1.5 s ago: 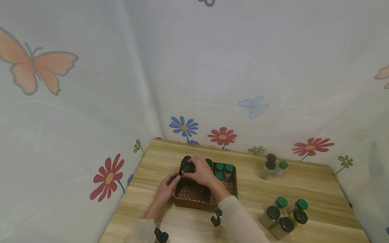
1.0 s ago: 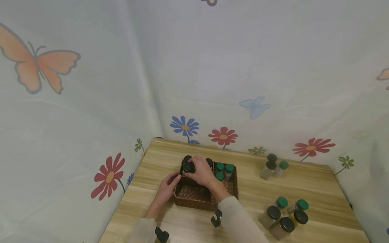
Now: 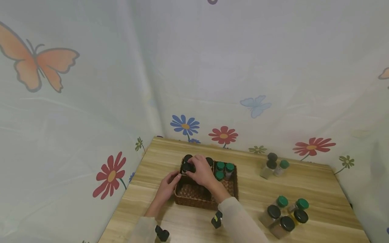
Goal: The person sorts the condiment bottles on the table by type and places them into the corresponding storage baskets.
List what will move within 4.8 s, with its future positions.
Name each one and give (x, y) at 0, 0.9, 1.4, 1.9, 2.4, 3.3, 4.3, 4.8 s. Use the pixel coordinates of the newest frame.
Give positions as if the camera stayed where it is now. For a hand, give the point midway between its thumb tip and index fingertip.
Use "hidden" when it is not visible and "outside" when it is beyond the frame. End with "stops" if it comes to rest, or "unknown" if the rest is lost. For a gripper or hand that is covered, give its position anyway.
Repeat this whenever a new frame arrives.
black-capped spice bottle: (268, 170) (268, 170) (268, 170) (267, 171) (267, 171) (269, 175) (268, 175) (260, 167)
right hand: (183, 166) (226, 158) (259, 157) (264, 163) (264, 164) (264, 168) (264, 168) (254, 163)

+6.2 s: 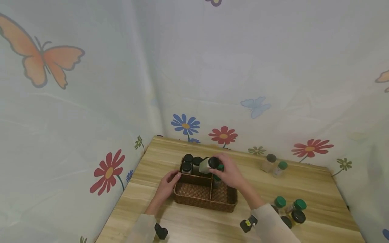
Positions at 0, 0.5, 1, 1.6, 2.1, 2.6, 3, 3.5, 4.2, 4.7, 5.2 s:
black-capped spice bottle: (208, 165) (203, 166) (200, 167) (198, 168) stops
right hand: (206, 163) (200, 164) (196, 164) (193, 166) (192, 166) (192, 166) (191, 168) (199, 165) (243, 149) (264, 145) (265, 154)

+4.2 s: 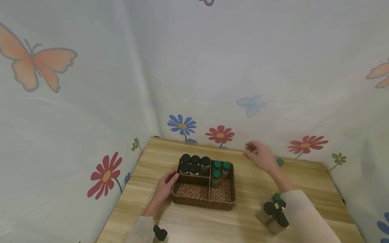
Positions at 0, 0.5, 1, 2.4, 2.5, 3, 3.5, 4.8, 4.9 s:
black-capped spice bottle: (265, 161) (265, 161) (266, 160) (262, 165) (260, 163) (241, 156) (216, 160) (206, 170) (206, 170)
right hand: (240, 148) (261, 143) (261, 152) (256, 161) (254, 159) (235, 153) (213, 157) (201, 166) (200, 167)

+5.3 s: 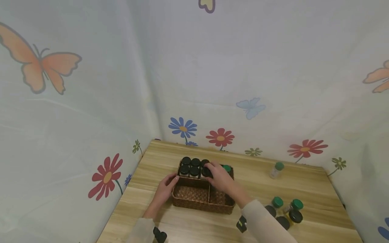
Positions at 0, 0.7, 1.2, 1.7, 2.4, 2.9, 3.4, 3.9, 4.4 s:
green-capped spice bottle: (277, 170) (277, 170) (277, 170) (277, 170) (276, 171) (269, 168) (250, 165) (232, 176) (226, 182)
right hand: (200, 171) (206, 169) (243, 153) (265, 155) (271, 166) (265, 163) (247, 159) (229, 170) (222, 177)

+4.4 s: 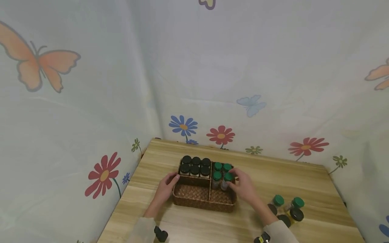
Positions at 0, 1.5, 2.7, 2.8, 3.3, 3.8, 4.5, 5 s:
green-capped spice bottle: (277, 201) (277, 201) (277, 201) (277, 201) (277, 201) (266, 186) (225, 190) (216, 192)
right hand: (223, 176) (224, 176) (268, 192) (269, 194) (268, 198) (260, 182) (221, 186) (211, 188)

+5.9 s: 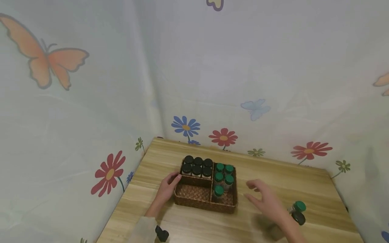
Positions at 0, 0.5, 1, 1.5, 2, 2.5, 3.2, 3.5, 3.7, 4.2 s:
green-capped spice bottle: (297, 207) (297, 207) (297, 208) (297, 207) (276, 187) (243, 188) (231, 193) stops
right hand: (239, 186) (284, 189) (290, 199) (290, 200) (272, 181) (240, 181) (225, 188) (222, 188) (222, 188) (241, 187)

